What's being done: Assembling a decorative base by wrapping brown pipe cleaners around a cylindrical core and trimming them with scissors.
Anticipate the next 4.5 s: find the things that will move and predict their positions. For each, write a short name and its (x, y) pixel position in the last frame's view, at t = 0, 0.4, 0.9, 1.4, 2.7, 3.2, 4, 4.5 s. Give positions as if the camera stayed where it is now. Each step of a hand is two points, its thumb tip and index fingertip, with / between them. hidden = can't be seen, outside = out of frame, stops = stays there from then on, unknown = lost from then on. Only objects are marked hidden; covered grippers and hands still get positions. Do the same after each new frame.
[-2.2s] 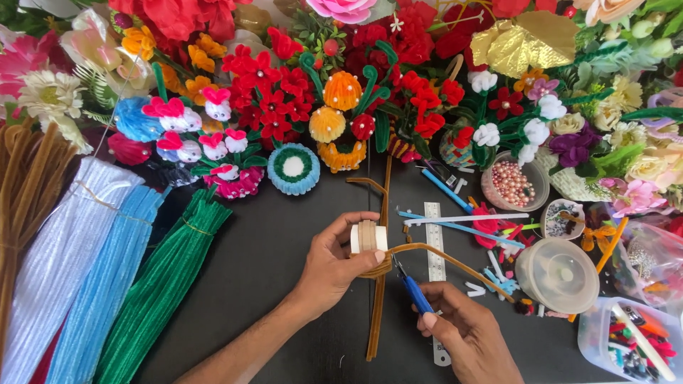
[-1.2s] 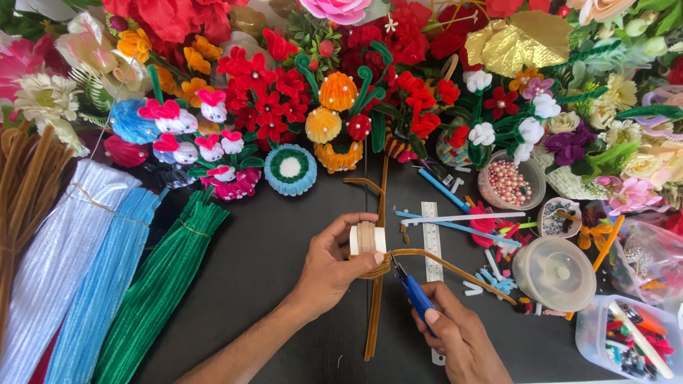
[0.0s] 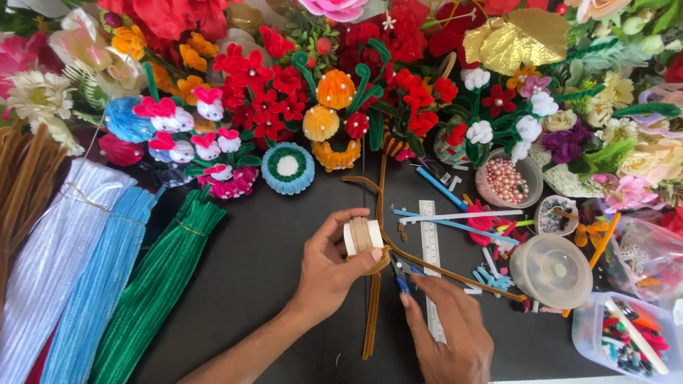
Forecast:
blue-handled cutters: (401, 279) (398, 290) (394, 307) stops
brown pipe cleaner: (452, 275) (452, 275) (452, 275) (407, 259) (373, 254) (371, 270) (375, 278) (384, 325)
left hand: (377, 251)/(369, 216) (382, 258)/(372, 221) (390, 265)/(382, 223) (366, 240)/(361, 208) (375, 256)/(378, 218) (376, 252)/(378, 220) (378, 251)/(381, 221) (381, 256)/(386, 226)
right hand: (407, 298)/(416, 277) (391, 270)/(393, 257) (398, 260)/(388, 263) (407, 260)/(410, 254) (394, 260)/(382, 248) (384, 264)/(377, 258) (381, 270)/(377, 270) (397, 269)/(401, 256)

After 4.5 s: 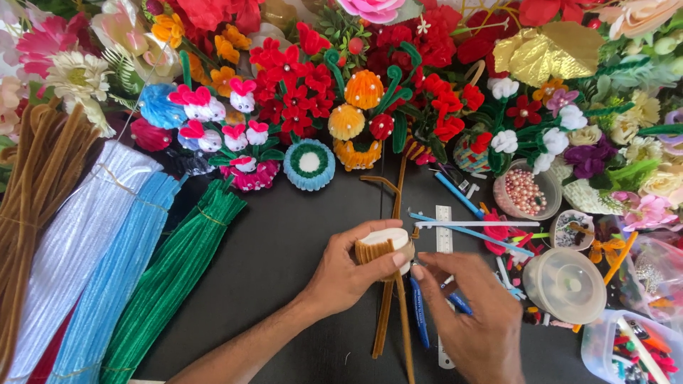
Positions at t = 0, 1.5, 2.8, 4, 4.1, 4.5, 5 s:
white cylindrical core with brown wrapping: (384, 249) (378, 237) stops
blue-handled cutters: (427, 298) (427, 298) (427, 298) (426, 287) stops
brown pipe cleaner: (406, 325) (406, 314) (447, 257) (451, 238) stops
left hand: (400, 257)/(405, 227) (392, 245)/(395, 217) (388, 246)/(385, 220) stops
right hand: (417, 271)/(421, 259) (409, 260)/(413, 250) (465, 275)/(469, 268) (430, 301)/(411, 286) (429, 299)/(411, 288) (428, 296)/(411, 291) (425, 294)/(406, 291)

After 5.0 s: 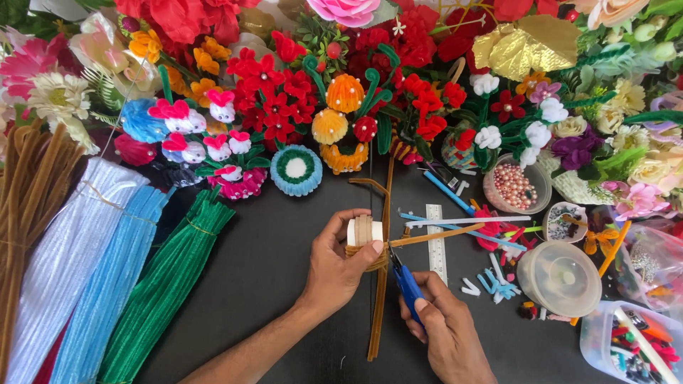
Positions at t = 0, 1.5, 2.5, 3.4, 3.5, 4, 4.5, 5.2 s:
white cylindrical core with brown wrapping: (365, 239) (364, 236) (355, 231) (364, 238) (365, 239) (367, 238) (368, 246) (370, 257)
blue-handled cutters: (407, 284) (404, 297) stops
brown pipe cleaner: (435, 236) (448, 230) (449, 232) (388, 243) (385, 245) (414, 305) (397, 319) (394, 323)
left hand: (380, 243)/(371, 217) (378, 243)/(369, 216) (367, 237)/(368, 205) (377, 247)/(378, 210) (379, 248)/(379, 209) (383, 248)/(383, 212) (385, 254)/(389, 228) (392, 263)/(397, 242)
right hand: (417, 293)/(398, 291) (384, 268)/(396, 244) (419, 257)/(411, 239) (397, 258)/(391, 250) (396, 259)/(389, 253) (389, 265)/(380, 262) (392, 261)/(387, 246) (392, 263)/(384, 248)

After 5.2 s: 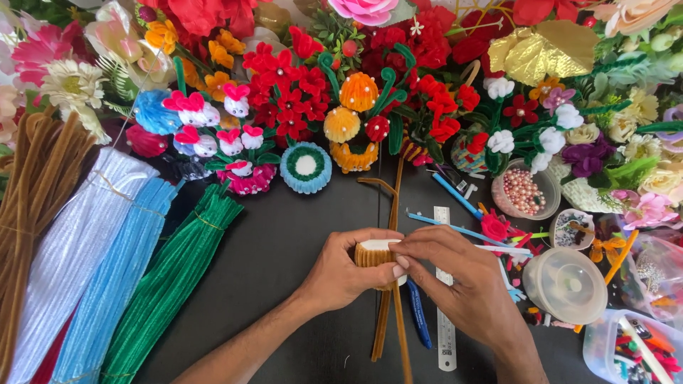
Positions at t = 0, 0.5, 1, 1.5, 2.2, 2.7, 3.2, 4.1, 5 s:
white cylindrical core with brown wrapping: (379, 258) (381, 262) (382, 266) (378, 248) (379, 242) (384, 254) (372, 240) stops
blue-handled cutters: (417, 303) (417, 303) (417, 303) (417, 303) (417, 303) (417, 303) (417, 303) (438, 295) (422, 289)
brown pipe cleaner: (401, 325) (399, 325) (396, 332) (413, 325) (409, 257) (425, 256) (440, 255) (441, 237) (440, 238)
left hand: (401, 265)/(405, 243) (402, 270)/(407, 247) (400, 279)/(406, 254) (396, 255)/(399, 233) (384, 240)/(381, 218) (395, 263)/(399, 231) (385, 249)/(381, 216) stops
right hand: (402, 265)/(394, 249) (403, 272)/(397, 253) (401, 269)/(389, 262) (408, 244)/(407, 228) (404, 257)/(394, 253) (405, 264)/(396, 271) (448, 273)/(464, 242) (429, 308)/(442, 289) (415, 294)/(409, 290)

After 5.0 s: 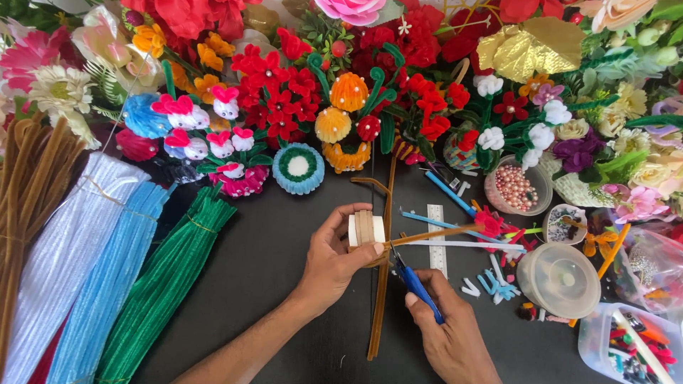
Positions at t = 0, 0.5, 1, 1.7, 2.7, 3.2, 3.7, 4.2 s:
white cylindrical core with brown wrapping: (366, 235) (369, 236) (358, 228) (369, 239) (377, 240) (354, 226) (355, 239) (360, 237)
blue-handled cutters: (415, 286) (416, 286) (413, 293) (403, 286) (398, 299) stops
brown pipe cleaner: (429, 235) (437, 239) (426, 238) (426, 238) (426, 238) (398, 243) (412, 222) (372, 265)
left hand: (381, 246)/(372, 212) (385, 250)/(376, 216) (371, 236)/(360, 204) (383, 249)/(371, 215) (392, 260)/(382, 218) (365, 228)/(365, 203) (365, 234)/(379, 223) (380, 249)/(375, 221)
right hand: (410, 291)/(404, 288) (408, 289)/(406, 301) (405, 307)/(422, 277) (402, 271)/(406, 254) (402, 250)/(387, 245) (405, 252)/(402, 238) (427, 234)/(424, 226) (383, 269)/(382, 255)

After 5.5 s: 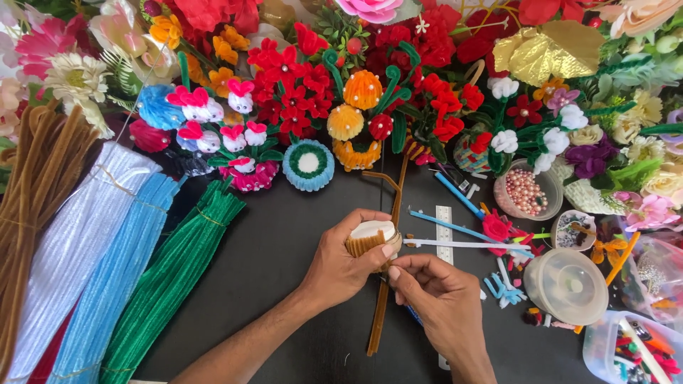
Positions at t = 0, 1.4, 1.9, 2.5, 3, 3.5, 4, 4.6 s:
white cylindrical core with brown wrapping: (372, 240) (375, 248) (376, 251) (367, 234) (364, 235) (388, 242) (386, 258) (370, 244)
brown pipe cleaner: (387, 267) (395, 305) (395, 306) (396, 286) hidden hidden hidden (408, 237)
left hand: (391, 248)/(389, 226) (397, 257)/(397, 232) (395, 263)/(397, 234) (383, 233)/(384, 212) (370, 228)/(381, 205) (377, 226)/(397, 218) (395, 259)/(406, 234) (366, 230)/(390, 222)
right hand: (393, 270)/(388, 267) (399, 262)/(394, 242) (399, 262)/(387, 250) (401, 254)/(402, 253) (381, 256)/(372, 259) (409, 251)/(401, 256) (405, 265)/(399, 273) (409, 307)/(422, 258)

